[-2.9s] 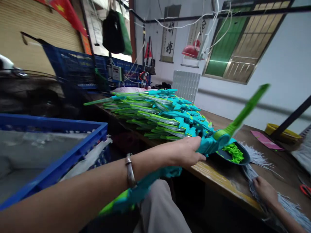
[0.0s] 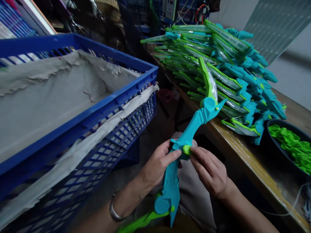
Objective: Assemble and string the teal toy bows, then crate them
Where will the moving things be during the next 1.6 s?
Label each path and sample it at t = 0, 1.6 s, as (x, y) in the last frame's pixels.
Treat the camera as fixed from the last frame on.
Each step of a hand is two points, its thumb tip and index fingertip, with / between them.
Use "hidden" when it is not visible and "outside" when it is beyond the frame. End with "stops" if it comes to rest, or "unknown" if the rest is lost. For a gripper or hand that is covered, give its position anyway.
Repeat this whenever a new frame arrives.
right hand: (195, 163)/(189, 158) (186, 156)/(188, 144)

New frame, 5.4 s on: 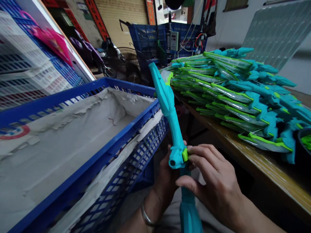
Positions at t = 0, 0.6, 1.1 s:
teal and green toy bow: (178, 157) (188, 168) (208, 177)
small green plastic insert: (185, 155) (185, 178) (203, 187)
right hand: (177, 181)/(187, 165) (186, 187)/(198, 184) (209, 200)/(217, 192)

